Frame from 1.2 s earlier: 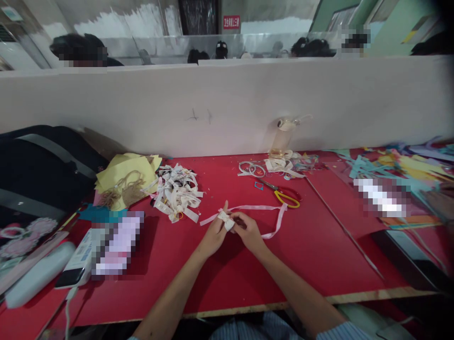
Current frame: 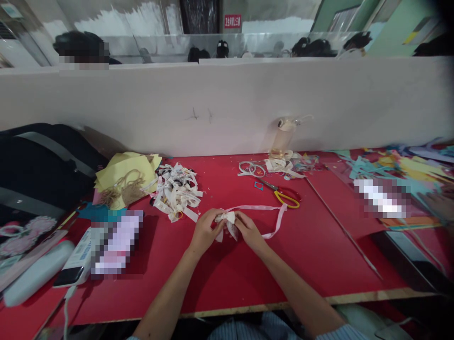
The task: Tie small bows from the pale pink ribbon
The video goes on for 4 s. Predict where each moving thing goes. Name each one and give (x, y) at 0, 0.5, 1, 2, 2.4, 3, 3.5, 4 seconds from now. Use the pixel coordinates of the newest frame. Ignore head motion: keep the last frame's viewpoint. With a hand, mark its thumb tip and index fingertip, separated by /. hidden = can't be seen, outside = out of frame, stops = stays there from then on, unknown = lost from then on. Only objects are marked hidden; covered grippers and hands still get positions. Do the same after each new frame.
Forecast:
right hand: (233, 218)/(229, 220) (230, 220)/(228, 222) (231, 222)/(227, 221) (230, 229)/(225, 223) (231, 231)/(223, 221) (231, 223)/(230, 219) (231, 226)/(229, 224) (232, 221)/(230, 215)

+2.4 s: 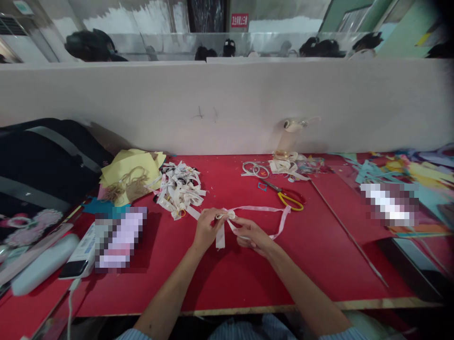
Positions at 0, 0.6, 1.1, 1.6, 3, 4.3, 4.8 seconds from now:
right hand: (234, 231)/(226, 221) (234, 223)/(233, 219) (234, 226)/(231, 224) (235, 221)/(233, 215) (237, 221)/(234, 217) (234, 223)/(231, 217) (234, 223)/(235, 221)

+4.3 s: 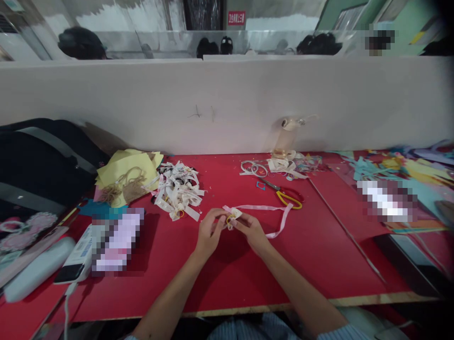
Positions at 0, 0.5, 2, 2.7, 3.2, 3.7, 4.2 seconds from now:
left hand: (223, 219)/(228, 214) (227, 223)/(230, 218) (226, 217)/(227, 214) (228, 221)/(228, 218) (227, 221)/(226, 218) (228, 220)/(228, 218) (229, 219)/(231, 223)

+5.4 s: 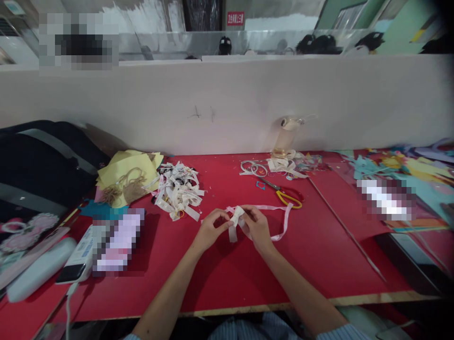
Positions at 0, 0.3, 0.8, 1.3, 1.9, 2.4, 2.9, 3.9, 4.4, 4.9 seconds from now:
left hand: (232, 222)/(231, 221) (236, 227)/(234, 223) (230, 222)/(231, 225) (235, 229)/(227, 231) (232, 231)/(233, 234) (233, 233)/(231, 236) (232, 231)/(230, 234) stops
right hand: (242, 212)/(241, 208) (243, 211)/(241, 209) (238, 215)/(236, 216) (237, 215)/(234, 213) (235, 217)/(232, 217) (236, 218)/(234, 221) (237, 217)/(232, 214) stops

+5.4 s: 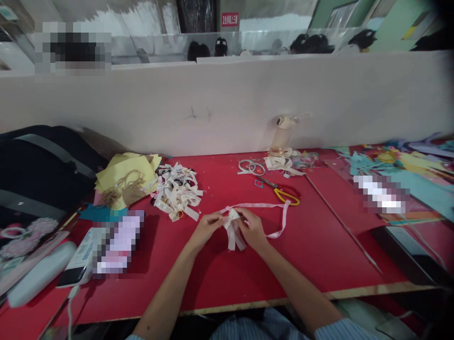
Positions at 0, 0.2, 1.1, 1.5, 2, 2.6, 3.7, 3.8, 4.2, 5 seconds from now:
left hand: (227, 219)/(227, 226) (228, 219)/(227, 225) (227, 218)/(227, 225) (226, 217)/(227, 225) (228, 220)/(226, 218) (225, 216)/(224, 215) stops
right hand: (238, 217)/(232, 210) (238, 216)/(233, 210) (236, 216)/(231, 212) (237, 216)/(230, 210) (235, 218)/(228, 209) (232, 216)/(231, 217) (231, 221)/(229, 221) (231, 220)/(229, 222) (233, 218)/(229, 216) (232, 220)/(229, 221)

